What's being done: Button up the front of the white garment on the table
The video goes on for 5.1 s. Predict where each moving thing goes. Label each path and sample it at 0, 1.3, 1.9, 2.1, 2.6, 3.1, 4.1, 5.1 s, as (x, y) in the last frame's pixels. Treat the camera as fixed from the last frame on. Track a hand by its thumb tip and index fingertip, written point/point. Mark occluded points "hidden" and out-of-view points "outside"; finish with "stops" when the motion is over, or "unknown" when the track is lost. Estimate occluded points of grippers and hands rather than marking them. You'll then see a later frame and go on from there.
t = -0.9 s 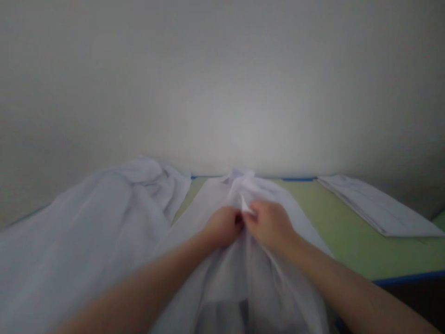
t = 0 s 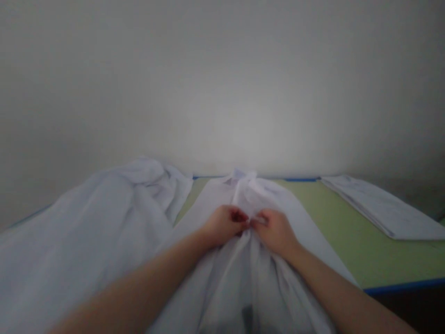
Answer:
white button-up garment: (250, 254) (248, 255) (247, 256) (247, 257) (246, 257) (245, 258) (243, 262) (241, 263)
right hand: (254, 222)/(256, 226) (253, 228)/(248, 225) (252, 220)/(248, 218) (251, 223)/(249, 221) (250, 221)/(244, 218) (250, 225)/(242, 220) (250, 229)/(246, 228) (248, 231)/(246, 231)

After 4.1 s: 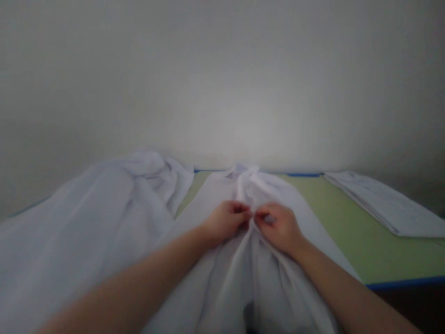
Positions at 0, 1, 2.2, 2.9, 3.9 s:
white button-up garment: (251, 250) (250, 252) (248, 253) (247, 253) (265, 283)
left hand: (253, 215)/(253, 220) (251, 214)/(253, 214) (247, 218)/(246, 219) (247, 217)/(245, 219) outside
right hand: (259, 220)/(256, 218) (257, 221)/(255, 222) (252, 219)/(251, 222) (252, 218)/(252, 221) outside

